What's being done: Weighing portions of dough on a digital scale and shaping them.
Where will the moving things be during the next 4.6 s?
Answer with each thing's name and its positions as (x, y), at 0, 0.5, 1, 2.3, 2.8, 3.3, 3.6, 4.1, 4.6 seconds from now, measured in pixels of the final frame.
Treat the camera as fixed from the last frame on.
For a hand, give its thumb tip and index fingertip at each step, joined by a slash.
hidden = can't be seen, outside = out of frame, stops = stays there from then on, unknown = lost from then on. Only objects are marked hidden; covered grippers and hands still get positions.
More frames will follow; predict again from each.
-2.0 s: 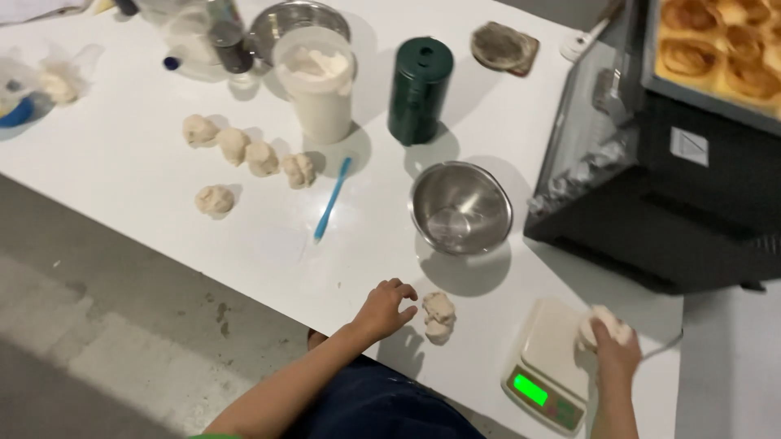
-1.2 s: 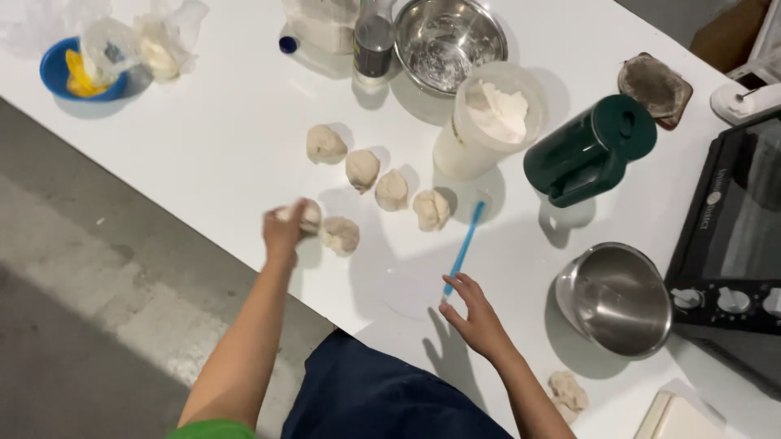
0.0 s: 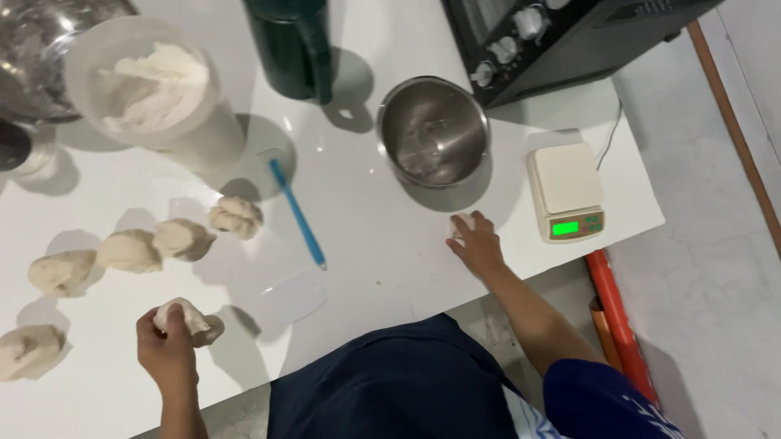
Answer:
soft dough lump: (183, 321) (402, 281) (444, 289) (523, 276) (540, 287) (558, 279) (505, 281) (497, 281) (470, 251)
ragged dough clump: (463, 226) (481, 248) (478, 236) (606, 207) stops
left hand: (173, 308)/(166, 310) (362, 260)/(400, 256) (406, 263)/(442, 260) (532, 266)/(511, 265) (534, 258)/(521, 273) (554, 271)/(544, 290) (504, 254)/(502, 269) (492, 248)/(491, 265) (482, 268)/(448, 238)
right hand: (450, 243)/(456, 217) (486, 239)/(481, 231) (466, 266)/(458, 229) (560, 264)/(550, 236) (538, 284)/(519, 265) (579, 261)/(559, 255) (612, 191)/(604, 182) (631, 200)/(641, 186) (636, 213)/(638, 203)

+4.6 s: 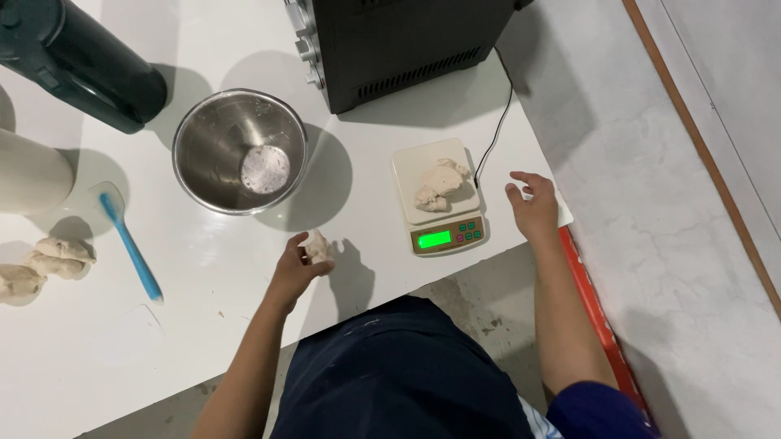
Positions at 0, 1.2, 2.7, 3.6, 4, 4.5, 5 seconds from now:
soft dough lump: (316, 249) (342, 231) hidden (374, 231) (388, 267) (412, 272) (491, 292)
ragged dough clump: (441, 184) (459, 162) (196, 321) (27, 374) stops
knobbly dough ball: (61, 257) (61, 257) (61, 257) (61, 257) (73, 234) (275, 223) (481, 182)
left hand: (332, 266)/(307, 237) (347, 233)/(339, 217) (177, 302)/(192, 298) (115, 249)/(105, 210) (121, 239)/(124, 215) (297, 255)/(318, 206) (462, 209)/(469, 157)
right hand: (509, 187)/(512, 176) (476, 156)/(465, 147) (329, 240)/(320, 226) (382, 222)/(374, 218) (393, 257)/(387, 255) (419, 256)/(409, 255) (496, 301)/(487, 272)

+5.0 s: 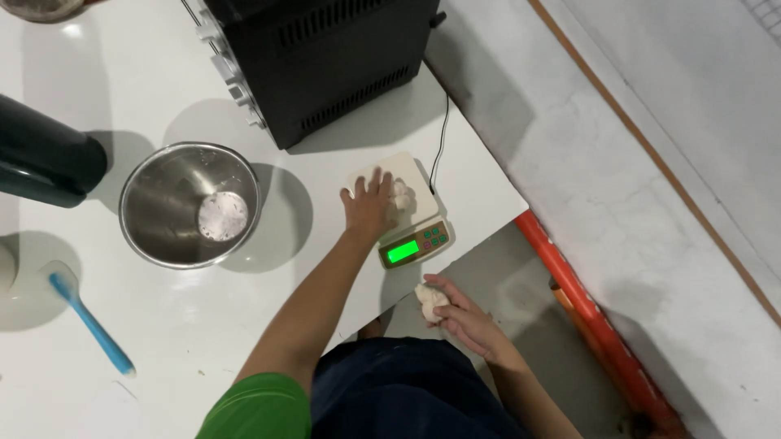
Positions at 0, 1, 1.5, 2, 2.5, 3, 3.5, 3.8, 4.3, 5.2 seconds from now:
soft dough lump: (431, 301) (323, 297) (305, 285) (312, 289) (305, 293) (344, 311) (320, 307) (316, 307) (305, 297) (281, 332)
knobbly dough ball: (397, 196) (380, 205) (380, 205) (380, 205) (380, 205) (380, 205) (380, 205) (380, 205) (380, 205) (384, 212)
left hand: (394, 223)/(389, 171) (326, 275)/(334, 280) (292, 259)/(299, 274) (305, 259)/(307, 282) (295, 275)/(300, 278) (346, 294)/(355, 303) (325, 299)/(334, 300) (315, 295)/(325, 297) (285, 284)/(308, 286) (252, 296)/(292, 300)
right hand: (435, 310)/(425, 282) (331, 316)/(324, 302) (392, 226)/(387, 211) (394, 197)/(397, 194) (455, 219)/(446, 216) (353, 310)/(351, 294) (405, 202)/(410, 189) (386, 203)/(388, 196) (462, 211)/(452, 201) (377, 229)/(391, 184)

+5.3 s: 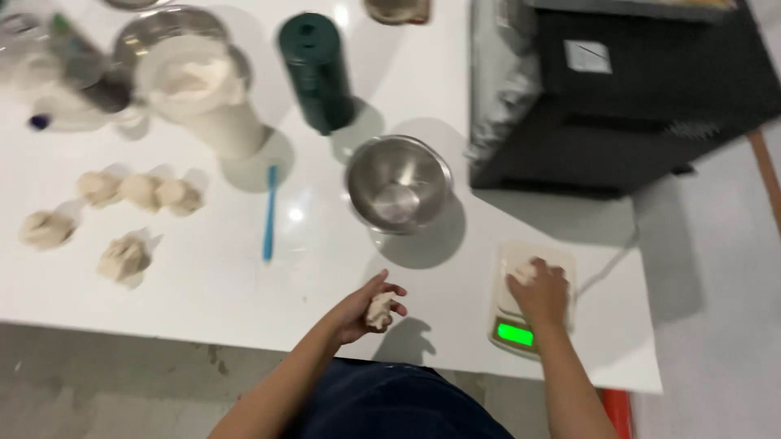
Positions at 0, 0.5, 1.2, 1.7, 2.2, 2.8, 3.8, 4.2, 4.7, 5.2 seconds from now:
soft dough lump: (379, 311) (259, 316) (116, 343) (134, 331) (314, 306) (442, 340) (393, 308) (390, 311) (383, 300) (404, 321)
knobbly dough ball: (527, 273) (457, 266) (222, 200) stops
pale dough ball: (179, 196) (179, 196) (176, 187) (217, 214) (525, 262) (545, 278) stops
left hand: (380, 268)/(402, 293) (249, 283)/(278, 296) (88, 320)/(133, 314) (118, 304)/(157, 305) (297, 283)/(324, 290) (439, 328)/(441, 331) (397, 289)/(398, 301) (396, 296)/(397, 309) (381, 275)/(393, 295) (403, 290)/(407, 307)
right hand: (509, 280)/(533, 262) (485, 245)/(465, 245) (182, 216)/(181, 176) (237, 207)/(238, 194) (515, 262)/(559, 241) (443, 355)/(443, 320) (535, 286)/(545, 269) (529, 302)/(545, 274) (600, 333)/(598, 321) (547, 298)/(561, 284)

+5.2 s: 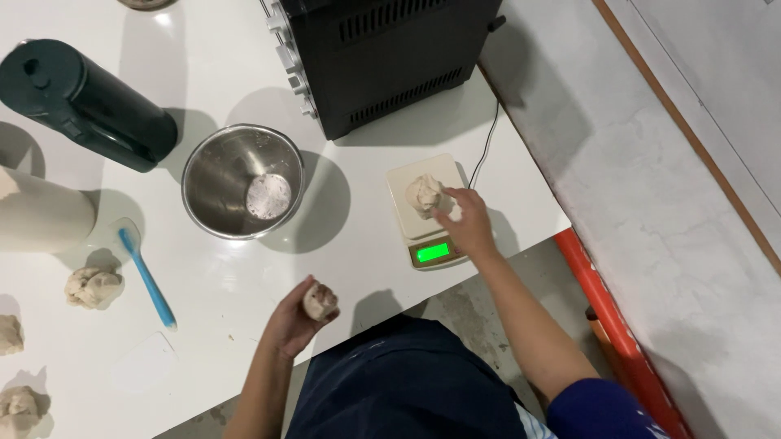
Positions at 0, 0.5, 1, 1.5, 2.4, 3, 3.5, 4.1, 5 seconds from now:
soft dough lump: (320, 301) (354, 287) (380, 263) (360, 279) (318, 314) (301, 310) (264, 357) (155, 431) outside
pale dough ball: (425, 194) (425, 194) (425, 194) (425, 194) (425, 194) (425, 194) (454, 192) (104, 353) (68, 332)
smooth dough ball: (10, 334) (10, 334) (10, 334) (10, 334) (10, 334) (10, 334) (10, 334) (10, 334) (38, 276)
left hand: (305, 275)/(317, 288) (369, 277)/(373, 253) (382, 263)/(384, 261) (369, 270)/(372, 271) (320, 290)/(334, 291) (290, 282)/(302, 302) (248, 326)/(261, 339) outside/(147, 425) outside
right hand: (437, 212)/(444, 194) (421, 210)/(419, 206) (389, 274)/(382, 255) (391, 265)/(388, 256) (479, 219)/(482, 182) (478, 209)/(476, 190) (444, 185)/(458, 167) (137, 357)/(106, 332) (37, 283)/(53, 266)

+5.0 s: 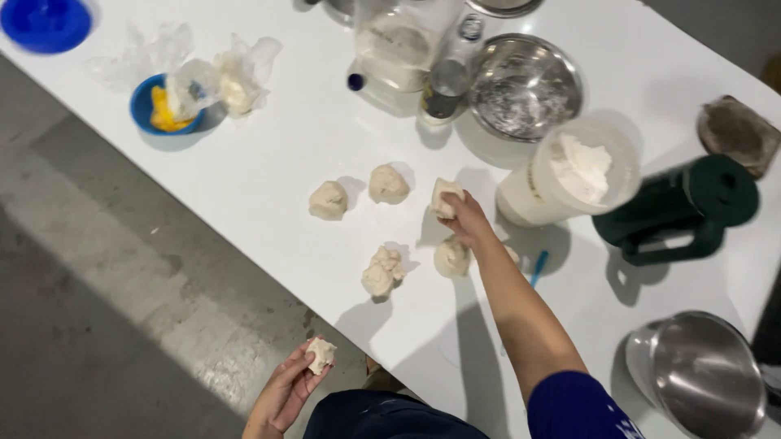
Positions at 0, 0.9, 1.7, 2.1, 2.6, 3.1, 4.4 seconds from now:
soft dough lump: (321, 355) (553, 429) outside outside outside outside outside
smooth dough ball: (447, 198) outside outside stops
left hand: (308, 354)/(320, 342) (568, 421)/(560, 413) outside outside outside outside outside
right hand: (440, 200)/(445, 192) outside outside outside outside outside outside

